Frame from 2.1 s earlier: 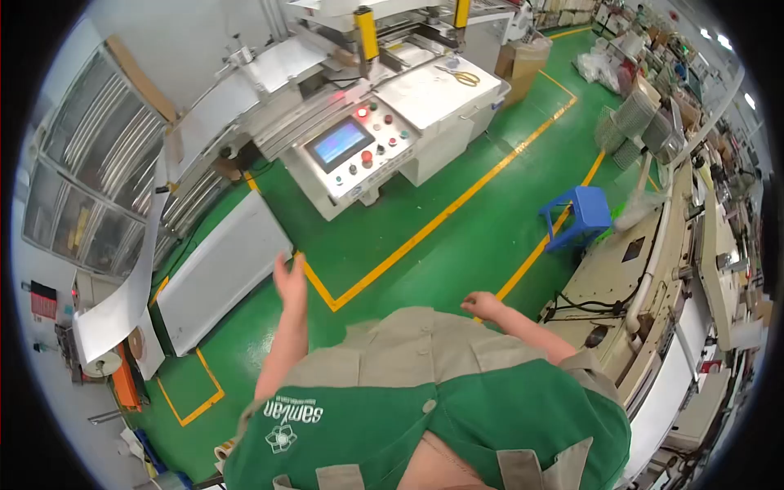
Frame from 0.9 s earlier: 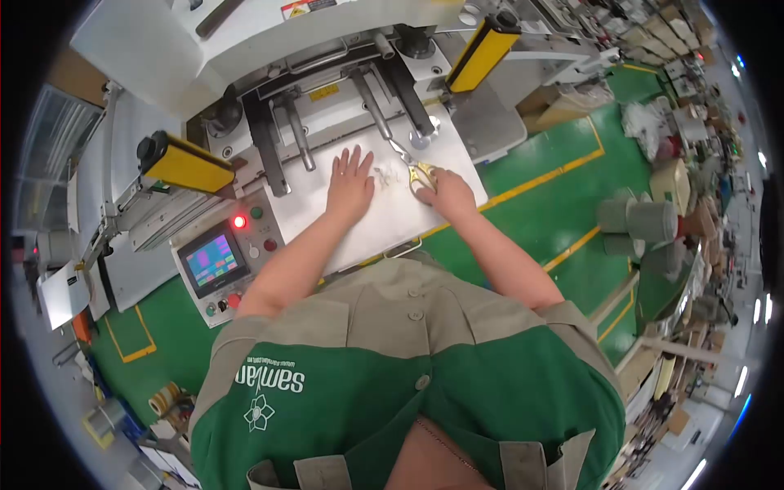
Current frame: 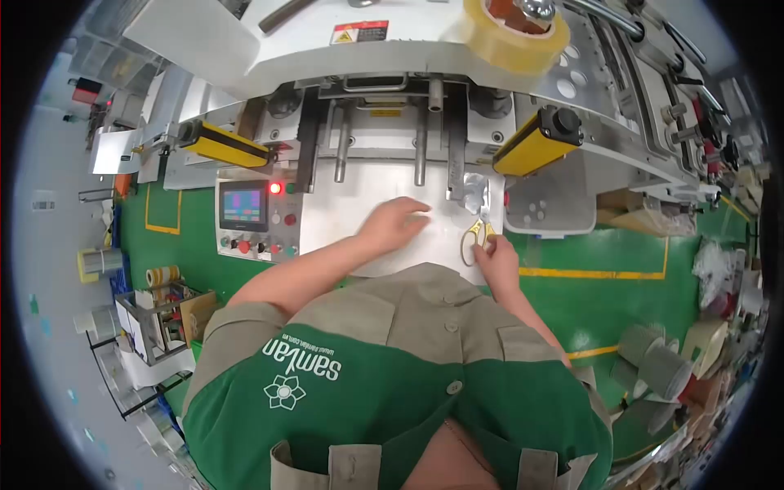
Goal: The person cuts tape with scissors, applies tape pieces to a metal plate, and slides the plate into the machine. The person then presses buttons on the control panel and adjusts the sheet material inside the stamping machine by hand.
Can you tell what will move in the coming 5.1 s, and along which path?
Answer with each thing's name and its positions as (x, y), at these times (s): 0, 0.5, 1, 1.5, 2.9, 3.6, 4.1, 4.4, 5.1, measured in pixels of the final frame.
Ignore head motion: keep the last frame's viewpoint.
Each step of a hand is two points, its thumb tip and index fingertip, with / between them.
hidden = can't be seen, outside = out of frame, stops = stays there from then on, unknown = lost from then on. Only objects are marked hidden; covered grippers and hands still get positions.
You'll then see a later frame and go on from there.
yellow-handled scissors: (478, 233) (482, 226) (482, 226) (482, 226) (484, 233) (511, 279) (444, 247) (510, 327) (479, 258)
scratched metal plate: hidden hidden hidden (403, 118) (377, 192) stops
left hand: (425, 222)/(426, 208) (363, 147)/(369, 127) (370, 121)/(380, 106) (365, 208)/(371, 179) (357, 339)/(366, 315) (420, 50)/(411, 47) outside outside (248, 288)/(251, 273)
right hand: (477, 248)/(490, 240) (395, 198)/(394, 172) (388, 120)/(391, 113) (384, 201)/(388, 183) (477, 252)/(493, 243) (484, 285)/(506, 272) (421, 253)/(439, 241) (489, 321)/(506, 314) (472, 271)/(486, 264)

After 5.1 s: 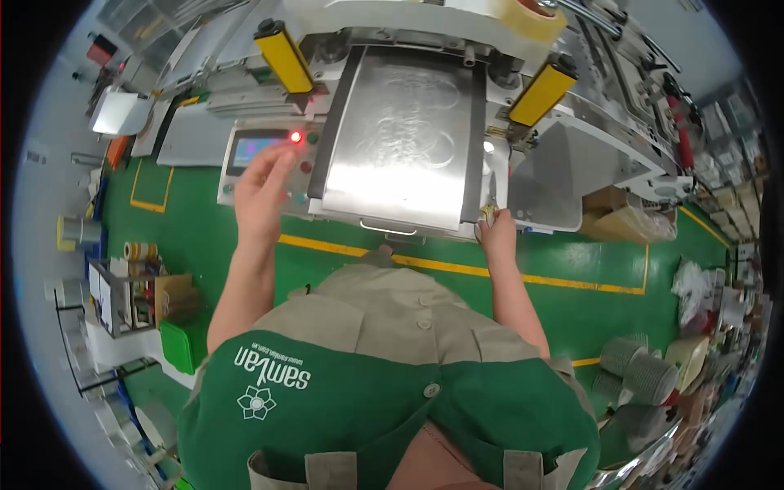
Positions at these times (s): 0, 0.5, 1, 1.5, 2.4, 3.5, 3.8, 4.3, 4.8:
small piece of clear tape: hidden hidden (401, 163) (410, 154) (444, 160) (461, 171) (469, 171) (461, 167) (461, 157)
left hand: (291, 155)/(294, 148) (344, 208)/(358, 186) (364, 176)/(389, 159) (375, 166)/(398, 149) (337, 140)/(346, 122) (363, 174)/(375, 158) (353, 158)/(361, 148) (386, 177)/(404, 158) (397, 177)/(408, 161)
right hand: (482, 222)/(495, 217) (467, 203)/(470, 194) (406, 171)/(413, 157) (416, 165)/(418, 162) (448, 158)/(448, 157) (470, 174)/(470, 172) (479, 170)/(478, 170) (470, 167)/(469, 166) (468, 157)/(468, 157)

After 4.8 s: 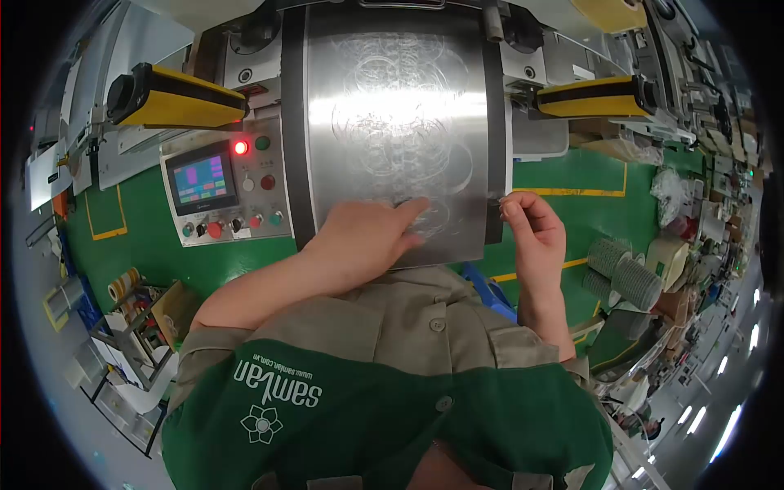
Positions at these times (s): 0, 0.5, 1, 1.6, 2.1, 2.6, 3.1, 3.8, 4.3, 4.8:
small piece of clear tape: (495, 202) (489, 186) (492, 182) (477, 166) (468, 160) (481, 154) (487, 169) hidden hidden hidden
left hand: (417, 241)/(421, 204) (420, 229)/(420, 199) (418, 220)/(417, 169) (403, 233)/(398, 171) (400, 236)/(397, 173) (401, 235)/(399, 173) (403, 234)/(400, 171) (411, 231)/(401, 171) (411, 227)/(401, 171) (412, 220)/(399, 170)
right hand: (506, 206)/(503, 201) (502, 191)/(498, 185) (505, 184)/(500, 180) (487, 165)/(485, 164) (476, 160)/(475, 159) (490, 153)/(487, 153) (496, 169)/(494, 166) (507, 205)/(502, 200) (519, 209)/(512, 204) (542, 236)/(533, 230)

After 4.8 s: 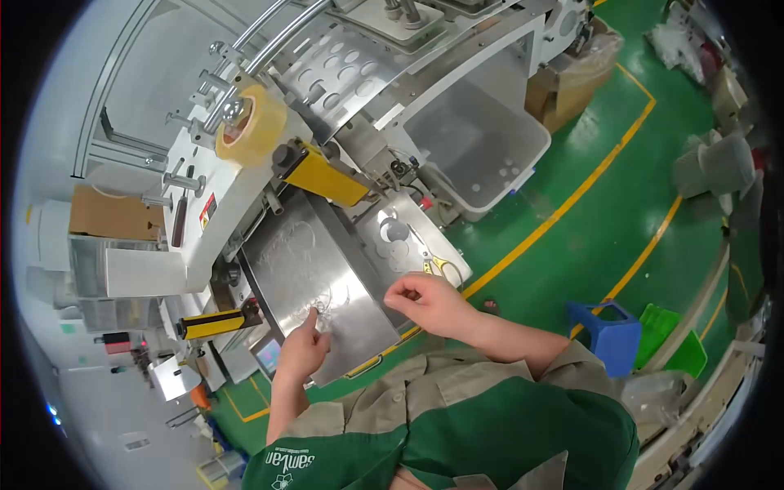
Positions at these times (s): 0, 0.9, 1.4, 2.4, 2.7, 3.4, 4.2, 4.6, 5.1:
scratched metal plate: (315, 282) (315, 282) (315, 282) (315, 282) (315, 282) (325, 292) stops
small piece of clear tape: hidden hidden hidden (362, 332) (363, 334) (366, 351) (366, 355) (403, 351) hidden
left hand: (325, 337)/(311, 311) (325, 328)/(313, 310) (273, 366)/(257, 357) (362, 359)/(357, 346) (350, 356)/(345, 345) (329, 352)/(324, 345) (328, 348)/(317, 338) (297, 359)/(292, 351) (225, 265)/(247, 241)
right hand: (388, 302)/(389, 300) (465, 296)/(463, 295) (447, 319)/(449, 315) (362, 332)/(367, 329) (363, 334)/(368, 329) (364, 349)/(369, 345) (369, 359)/(373, 354) (408, 355)/(411, 349) (463, 355)/(465, 349)

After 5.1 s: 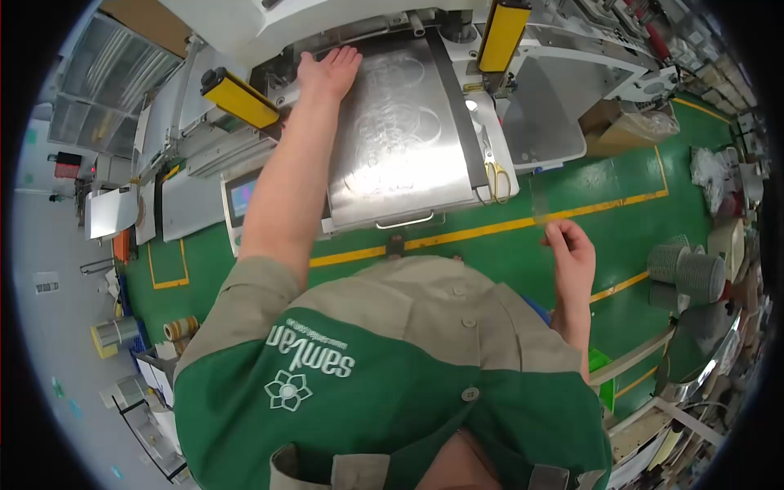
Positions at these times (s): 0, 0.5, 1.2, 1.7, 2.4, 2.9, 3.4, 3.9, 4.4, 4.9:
small piece of clear tape: hidden hidden hidden hidden hidden (496, 191) (475, 183) (432, 181) (434, 172) (433, 174)
left hand: (304, 52)/(338, 48) (312, 22)/(328, 8) (332, 21)/(353, 7) (333, 28)/(360, 16) (298, 130)/(303, 120) (301, 194)/(303, 187) (341, 202)/(350, 188) (349, 200)/(369, 192) (354, 180)/(375, 174) (349, 173)/(370, 166)
right hand: (550, 227)/(548, 225) (570, 257)/(568, 257) (565, 250)/(561, 251) (558, 250)/(555, 251) (555, 214)/(552, 214) (506, 188)/(505, 189) (483, 180)/(484, 182) (441, 181)/(442, 181) (442, 171)/(443, 174) (441, 170)/(441, 173)

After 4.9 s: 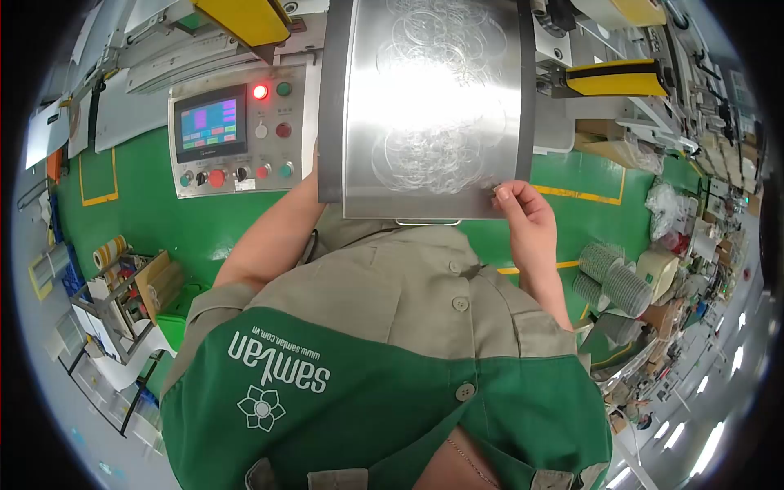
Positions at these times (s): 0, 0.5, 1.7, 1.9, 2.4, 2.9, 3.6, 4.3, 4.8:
left hand: (354, 124)/(381, 120) (342, 128)/(376, 123) (355, 151)/(368, 145) (354, 154)/(363, 146) (349, 160)/(350, 150) (343, 172)/(336, 161) (282, 178)/(277, 159) (357, 265)/(329, 260) (391, 254)/(363, 247)
right hand: (500, 191)/(496, 190) (504, 191)/(498, 190) (506, 194)/(501, 190) (506, 196)/(501, 191) (505, 194)/(501, 191) (506, 191)/(501, 188) (580, 197)/(576, 194) (652, 97)/(654, 91) (649, 91)/(653, 83)

